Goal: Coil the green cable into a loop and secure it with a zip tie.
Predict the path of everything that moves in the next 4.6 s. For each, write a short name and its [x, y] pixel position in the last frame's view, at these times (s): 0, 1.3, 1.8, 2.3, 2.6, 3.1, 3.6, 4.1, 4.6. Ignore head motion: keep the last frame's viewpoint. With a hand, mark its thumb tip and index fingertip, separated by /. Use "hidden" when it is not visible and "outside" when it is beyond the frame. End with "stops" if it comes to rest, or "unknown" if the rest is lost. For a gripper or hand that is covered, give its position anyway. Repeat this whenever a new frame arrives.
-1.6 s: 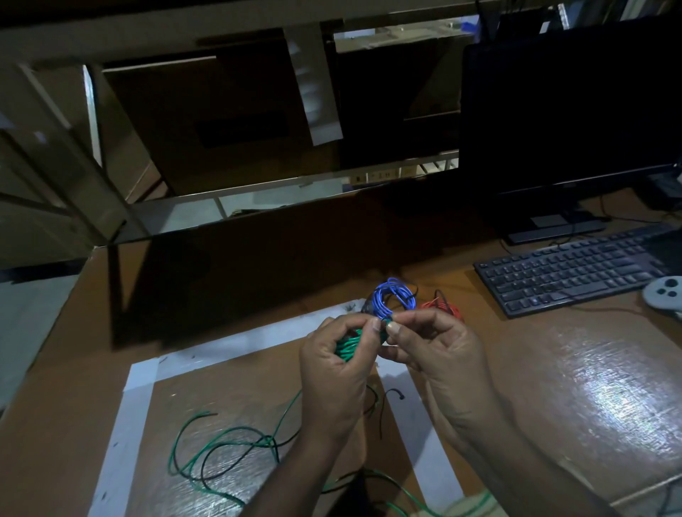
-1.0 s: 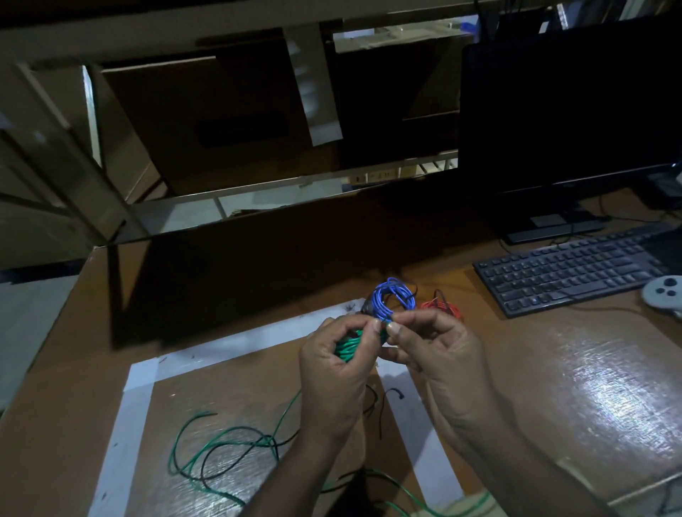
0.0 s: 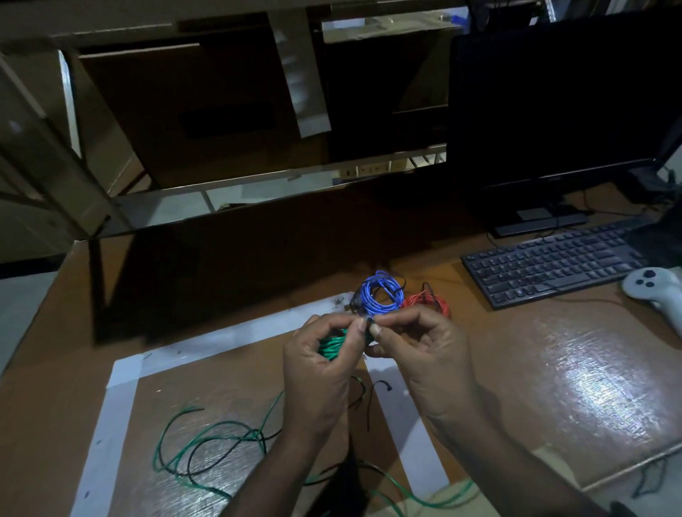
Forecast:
green cable: [335, 344] [331, 340] [335, 342] [350, 335] [348, 338] [353, 360] [391, 356] [391, 329] [376, 328]
left hand: [358, 316]/[363, 319] [347, 309]/[361, 315] [353, 311]/[367, 321] [342, 301]/[357, 309] [332, 285]/[333, 294] [336, 300]/[343, 323] [374, 307]/[389, 322] [320, 314]/[332, 312] [303, 323]/[317, 322]
right hand: [374, 324]/[376, 318] [365, 319]/[370, 298] [369, 311]/[363, 313] [390, 297]/[374, 305] [386, 300]/[376, 306] [388, 320]/[385, 327] [392, 359]/[390, 347] [397, 324]/[411, 319] [382, 345]/[381, 330]

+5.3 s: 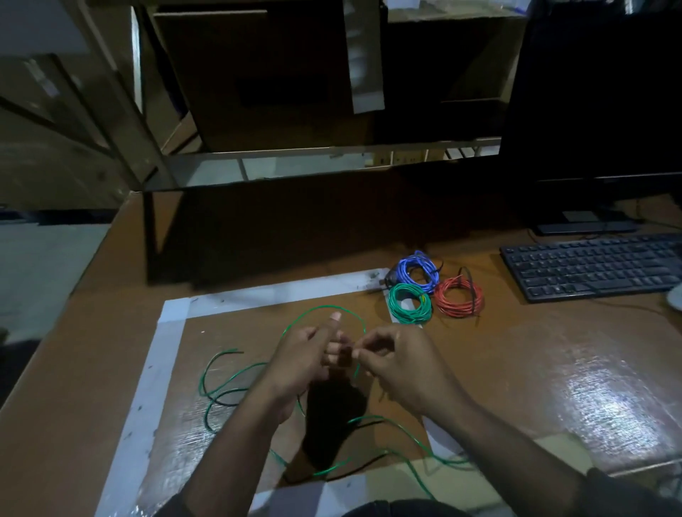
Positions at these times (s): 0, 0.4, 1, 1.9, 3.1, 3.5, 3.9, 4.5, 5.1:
green cable: [304, 318] [248, 314] [268, 319] [243, 307] [222, 350] [206, 318] [194, 328] [227, 313] [188, 313]
left hand: [339, 311]/[352, 334] [297, 300]/[315, 324] [217, 272]/[212, 289] [228, 315]/[230, 355] [211, 322]/[213, 344] [187, 299]/[188, 324] [166, 257]/[167, 291] [218, 299]/[218, 344] [147, 254]/[141, 252]
right hand: [354, 346]/[355, 351] [344, 314]/[332, 308] [270, 335]/[261, 343] [267, 286]/[259, 299] [305, 358]/[289, 367] [272, 340]/[258, 347] [215, 402]/[206, 375] [270, 271]/[260, 287] [246, 393]/[247, 401]

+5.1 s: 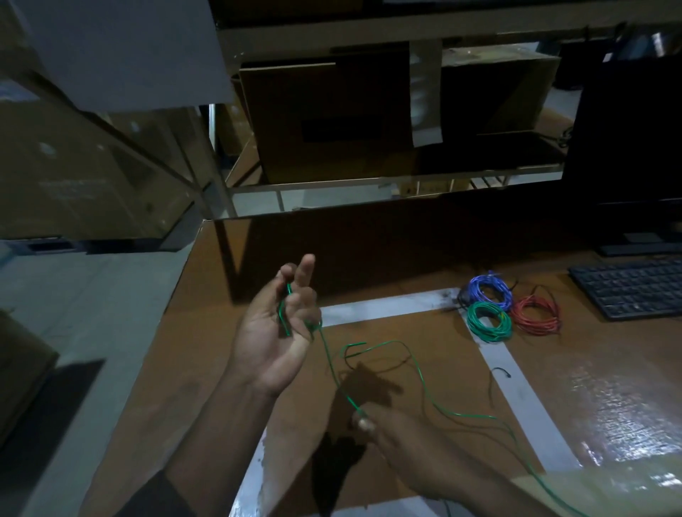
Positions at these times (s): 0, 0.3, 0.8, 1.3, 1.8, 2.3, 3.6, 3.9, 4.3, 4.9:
green cable: [309, 324] [306, 320] [371, 330] [307, 310] [335, 312] [330, 311] [347, 318] [306, 303] [318, 298] [343, 325]
left hand: [288, 269]/[292, 266] [300, 275]/[317, 297] [362, 317]/[388, 342] [292, 265]/[294, 270] [339, 303]/[351, 329] [307, 281]/[324, 282] [328, 291]/[347, 304] [285, 257]/[296, 262] [335, 294]/[346, 318] [331, 299]/[331, 323]
right hand: [365, 401]/[361, 410] [324, 497]/[323, 511] [404, 285]/[404, 306] [364, 405]/[359, 412] [375, 328]/[371, 344] [390, 327]/[385, 349] [390, 313]/[389, 342] [354, 385]/[358, 394] [355, 351]/[354, 356] [368, 361]/[371, 322]

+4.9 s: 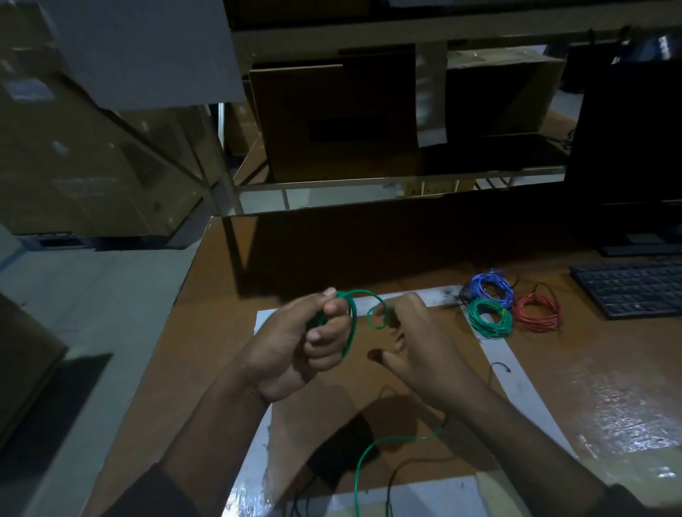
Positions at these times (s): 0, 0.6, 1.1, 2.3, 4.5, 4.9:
green cable: [347, 314] [325, 300] [315, 285] [330, 295] [303, 289] [341, 319]
left hand: [336, 289]/[335, 311] [300, 268]/[302, 277] [299, 241]/[312, 246] [308, 269]/[314, 277] [316, 284]/[331, 302] [339, 298]/[351, 325]
right hand: [371, 351]/[374, 313] [415, 306]/[399, 315] [374, 377]/[350, 368] [374, 321]/[373, 332] [345, 358]/[343, 348] [383, 302]/[383, 304]

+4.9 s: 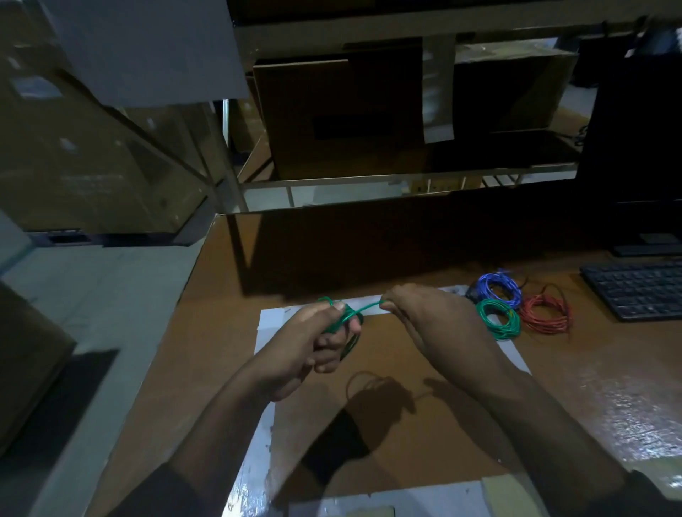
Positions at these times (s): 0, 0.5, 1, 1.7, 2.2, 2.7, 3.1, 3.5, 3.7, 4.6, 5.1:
green cable: [344, 321] [356, 310] [340, 299] [381, 320] [394, 314] [427, 337] [455, 358] [466, 375] [461, 372] [426, 319] [430, 304]
black zip tie: [503, 368] [503, 368] [503, 368] [503, 368] [503, 368] [503, 368] [503, 368] [496, 369] [492, 370] [431, 347] [425, 315]
left hand: [343, 300]/[355, 327] [331, 279]/[330, 302] [322, 280]/[323, 307] [361, 294]/[361, 324] [376, 293]/[396, 314] [413, 296]/[422, 332] [426, 313]/[440, 343] [448, 337]/[457, 361] [444, 336]/[453, 357] [415, 289]/[415, 304] [420, 281]/[419, 288]
right hand: [388, 304]/[387, 305] [370, 347]/[359, 358] [387, 308]/[390, 334] [403, 295]/[366, 294] [415, 293]/[398, 312] [441, 306]/[433, 324] [473, 333]/[457, 349] [493, 350]/[482, 357] [508, 369]/[491, 358] [439, 351]/[437, 348] [429, 319]/[447, 317]

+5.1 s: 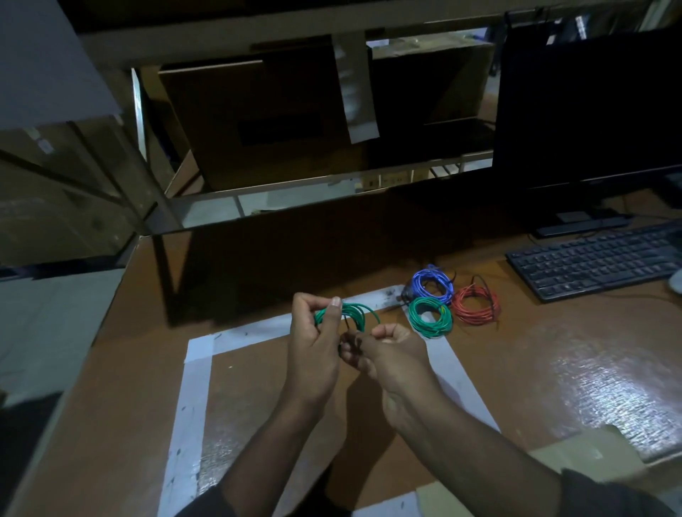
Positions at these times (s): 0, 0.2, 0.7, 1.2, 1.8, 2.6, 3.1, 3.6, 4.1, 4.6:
green cable: [345, 319] [345, 317] [354, 324] [348, 325] [353, 334] stops
black zip tie: [348, 328] [350, 324] [347, 315] [350, 315] [361, 307] [369, 305] [368, 305] [368, 306] stops
left hand: [333, 296]/[334, 303] [332, 289]/[334, 306] [339, 297]/[354, 289] [334, 298]/[349, 294] [347, 303]/[361, 304] [355, 303]/[365, 307] stops
right hand: [349, 333]/[367, 329] [352, 327]/[372, 325] [358, 325]/[381, 325] [352, 334]/[346, 320] [370, 320]/[358, 318] [374, 308]/[376, 301] [373, 307]/[377, 301] [373, 309]/[376, 303] [366, 313]/[369, 307] [369, 308]/[373, 292]

